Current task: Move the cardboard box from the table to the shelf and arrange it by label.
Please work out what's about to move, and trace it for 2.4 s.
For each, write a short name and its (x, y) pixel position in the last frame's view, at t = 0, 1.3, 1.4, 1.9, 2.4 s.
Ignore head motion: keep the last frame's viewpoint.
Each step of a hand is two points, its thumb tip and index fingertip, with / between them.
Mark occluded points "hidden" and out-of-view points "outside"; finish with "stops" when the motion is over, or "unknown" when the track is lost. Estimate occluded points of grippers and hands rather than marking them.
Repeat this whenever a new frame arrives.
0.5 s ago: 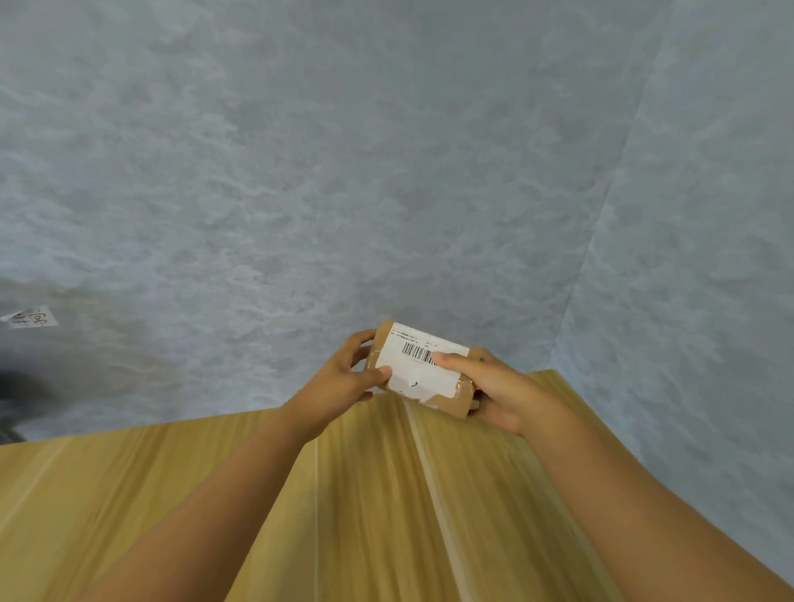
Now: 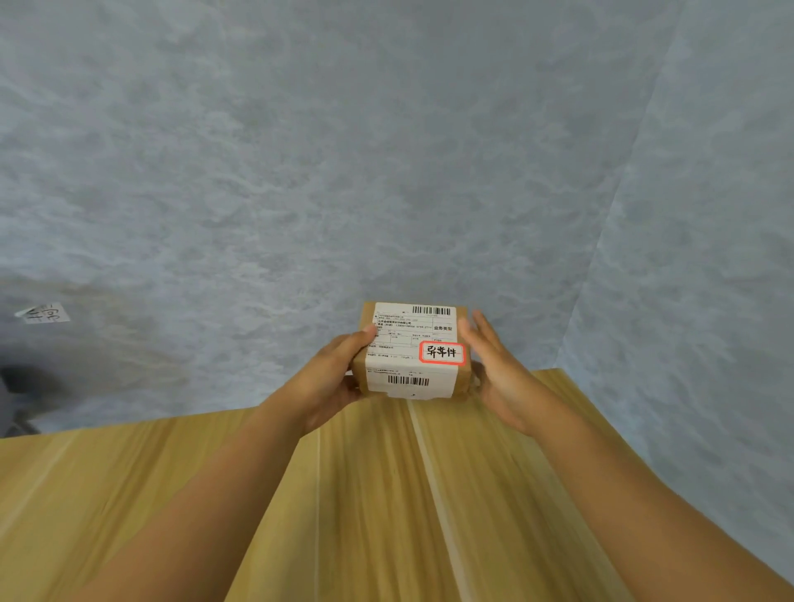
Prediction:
small cardboard box with white shipping label and red-bordered sticker: (413, 351) outside outside hidden hidden
left hand: (374, 328)/(396, 338) (517, 560)/(528, 508) outside/(645, 587) unknown
right hand: (453, 323)/(457, 312) outside outside unknown

